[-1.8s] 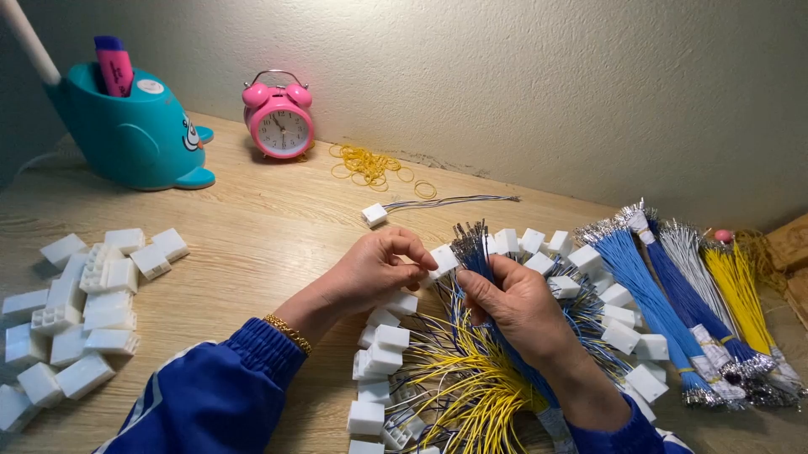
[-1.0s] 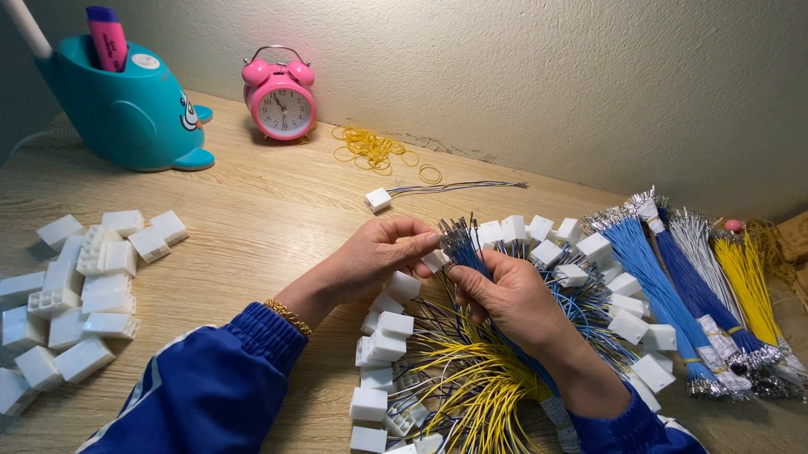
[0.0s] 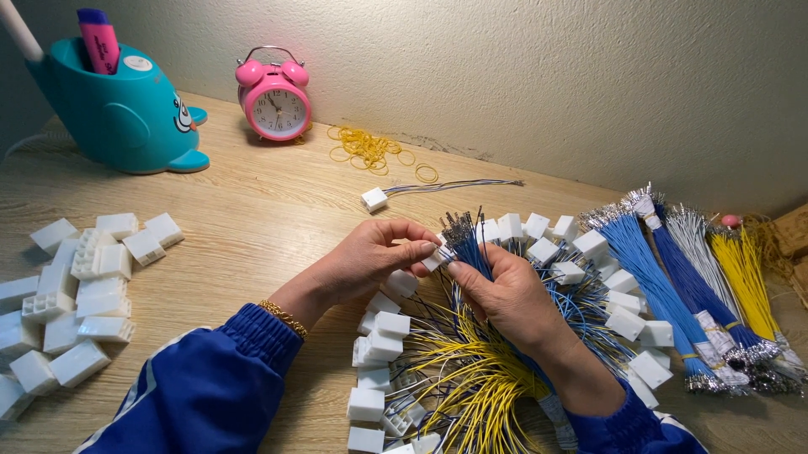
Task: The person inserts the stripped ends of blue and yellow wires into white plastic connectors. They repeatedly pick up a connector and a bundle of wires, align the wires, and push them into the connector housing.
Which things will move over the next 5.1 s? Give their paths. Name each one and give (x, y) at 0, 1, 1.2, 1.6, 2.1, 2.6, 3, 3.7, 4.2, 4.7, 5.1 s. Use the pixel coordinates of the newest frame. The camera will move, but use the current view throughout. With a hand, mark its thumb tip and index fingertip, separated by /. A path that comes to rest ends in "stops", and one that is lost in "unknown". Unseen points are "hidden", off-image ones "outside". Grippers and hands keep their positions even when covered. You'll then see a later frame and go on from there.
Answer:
white plastic connector: (401, 282) (401, 282) (401, 282) (401, 282) (401, 282) (404, 283) (413, 271) (418, 270) stops
left hand: (435, 248)/(438, 248) (441, 262)/(441, 252) (442, 262)/(440, 253) (440, 255)/(437, 252) (419, 233)/(438, 226) (406, 288)/(425, 253) (420, 278)/(434, 272) (418, 267)/(436, 261) (422, 269)/(428, 265) (425, 272)/(434, 264) (425, 274)/(435, 262)
right hand: (451, 265)/(459, 282) (443, 270)/(453, 277) (450, 263)/(456, 274) (443, 269)/(453, 278) (446, 282)/(446, 305) (461, 273)/(457, 290) (461, 273)/(458, 291) (475, 287)/(456, 281) (473, 280)/(456, 281) (464, 280)/(468, 302) (460, 279)/(466, 306)

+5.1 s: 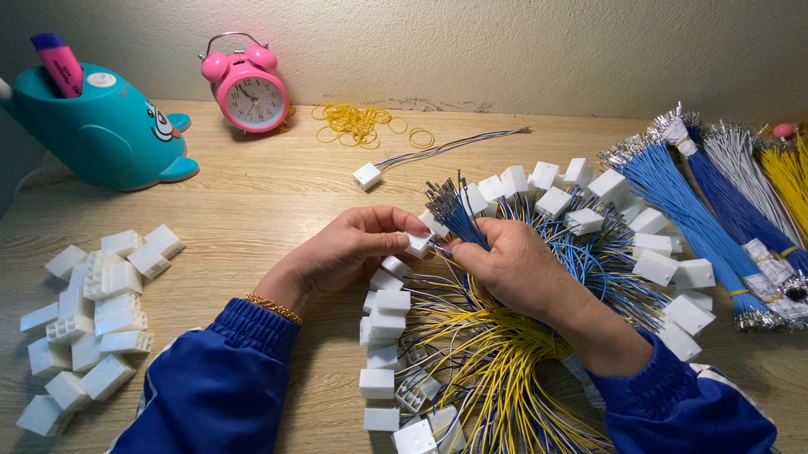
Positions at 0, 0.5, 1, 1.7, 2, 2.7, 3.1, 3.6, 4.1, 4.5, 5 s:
left hand: (415, 247)/(426, 232) (416, 246)/(427, 233) (413, 246)/(425, 233) (413, 241)/(424, 231) (416, 243)/(426, 232) (421, 241)/(431, 230) (418, 240)/(427, 229) (419, 243)/(425, 231) (427, 233)/(430, 220) (425, 231)/(424, 226) (424, 226)/(426, 226)
right hand: (450, 247)/(462, 275) (449, 248)/(460, 272) (458, 241)/(461, 256) (444, 241)/(468, 253) (436, 239)/(458, 256) (438, 239)/(465, 258) (440, 238)/(461, 256) (446, 230)/(456, 246) (442, 231)/(450, 254) (439, 241)/(446, 259) (443, 232)/(446, 245)

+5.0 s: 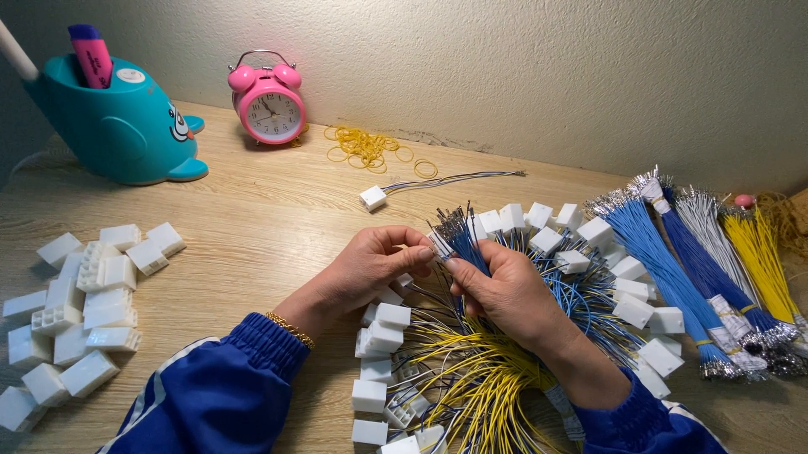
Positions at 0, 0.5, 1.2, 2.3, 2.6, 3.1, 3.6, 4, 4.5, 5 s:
bundle of blue wires: (467, 250) (462, 254) (464, 254) (457, 259) (481, 240) (466, 251) (455, 257) stops
white plastic connector: (401, 281) (401, 281) (401, 281) (401, 281) (401, 281) (401, 281) (401, 281) (407, 272) (408, 272) (413, 269)
left hand: (430, 251)/(430, 252) (443, 267)/(438, 260) (446, 269)/(438, 265) (442, 277)/(435, 271) (435, 274)/(433, 269) (444, 274)/(444, 265) (423, 236)/(438, 247) (388, 270)/(416, 263) (406, 265)/(425, 260) (415, 261)/(425, 262)
right hand: (450, 259)/(450, 272) (448, 269)/(454, 272) (447, 266)/(450, 270) (440, 270)/(453, 279) (460, 244)/(463, 257) (451, 271)/(457, 281) (444, 272)/(445, 284) (450, 274)/(446, 283) (442, 285)/(441, 287) (444, 274)/(458, 287)

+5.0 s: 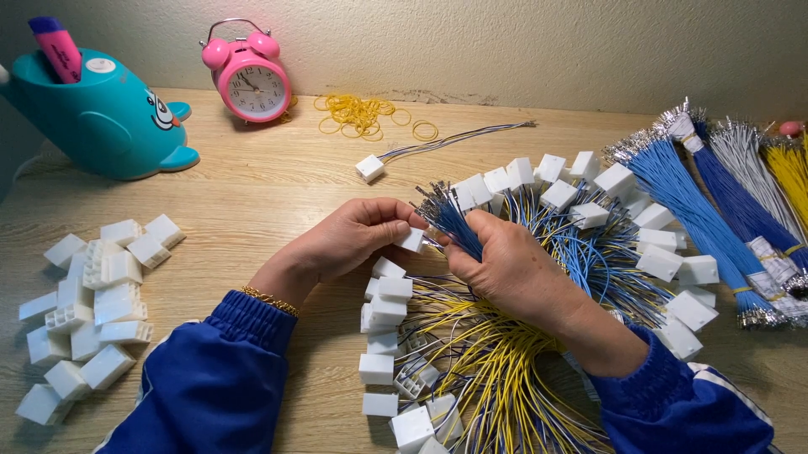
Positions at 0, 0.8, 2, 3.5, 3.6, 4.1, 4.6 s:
bundle of blue wires: (454, 226) (455, 225) (474, 208) (448, 228) (444, 233) (454, 230) (450, 228)
left hand: (414, 229)/(425, 230) (421, 228)/(427, 229) (424, 232)/(429, 223) (414, 196)/(426, 218) (416, 197)/(432, 215) (408, 245)/(405, 257) (406, 253)/(412, 260)
right hand: (443, 240)/(459, 253) (439, 238)/(462, 249) (449, 219)/(451, 229) (436, 248)/(445, 267) (437, 251)/(444, 272) (448, 242)/(454, 267) (443, 247)/(448, 268)

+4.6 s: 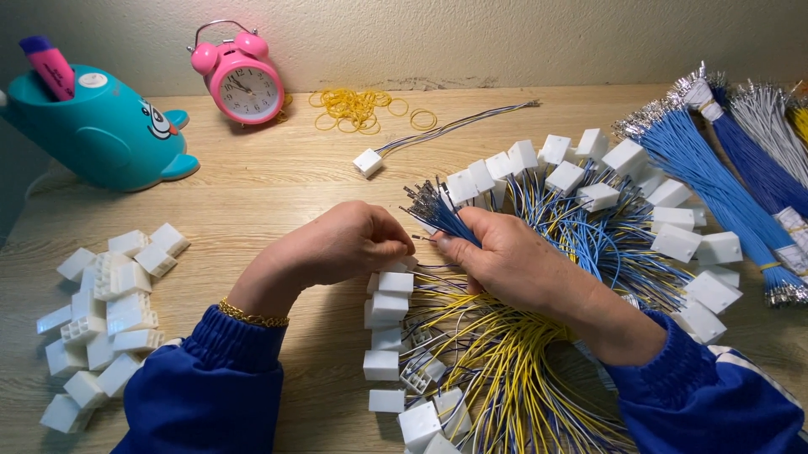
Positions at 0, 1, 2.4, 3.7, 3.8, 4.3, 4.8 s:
bundle of blue wires: (446, 221) (443, 221) (449, 214) (445, 213) (446, 212) (452, 206) (476, 188)
white plastic connector: (399, 264) (405, 237) (414, 233) (422, 230) (423, 230) (425, 224) (425, 218)
left hand: (405, 248)/(412, 255) (402, 254)/(415, 230) (407, 238)/(410, 218) (416, 238)/(415, 213) (416, 237)/(416, 213) (419, 230)/(422, 201) (416, 224)/(426, 199)
right hand: (439, 240)/(447, 262) (441, 247)/(447, 266) (440, 241)/(451, 262) (436, 235)/(448, 255) (436, 236)/(448, 255) (438, 228)/(447, 248) (452, 200)/(456, 211)

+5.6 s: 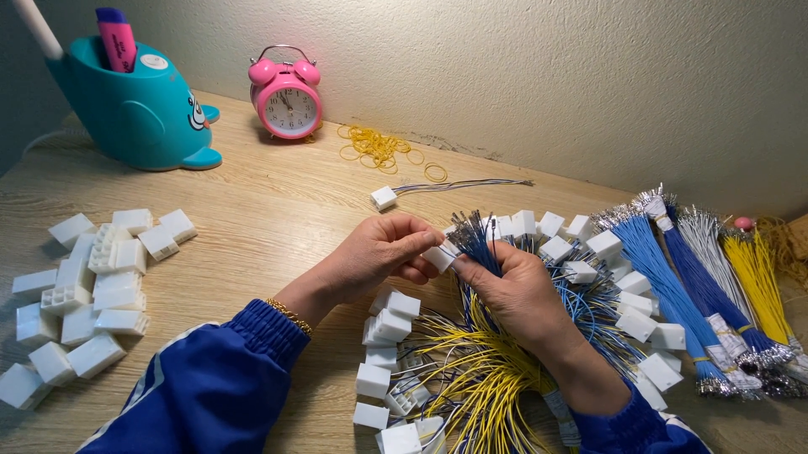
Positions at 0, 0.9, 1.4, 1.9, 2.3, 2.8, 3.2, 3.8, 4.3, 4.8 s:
bundle of blue wires: (478, 251) (480, 251) (476, 268) (472, 260) (477, 257) (471, 263) (471, 263) (471, 261) stops
white plastic connector: hidden hidden hidden hidden (406, 297) (411, 275) (417, 267) (424, 269) (431, 267) (433, 264)
left hand: (436, 238)/(441, 244) (439, 248)/(441, 249) (429, 223)/(442, 232) (422, 276)/(418, 283) (402, 303)/(416, 305) (409, 293)/(422, 276) (420, 265)/(430, 257) (426, 261)/(433, 262) (436, 265)/(436, 259) (436, 260)/(434, 254)
right hand: (455, 251)/(457, 263) (460, 254)/(464, 268) (451, 276)/(452, 290) (460, 266)/(456, 284) (463, 264)/(457, 279) (454, 280)/(453, 287) (453, 285)/(447, 283) (461, 283)/(450, 275) (458, 279)/(454, 283) (455, 264)/(460, 287)

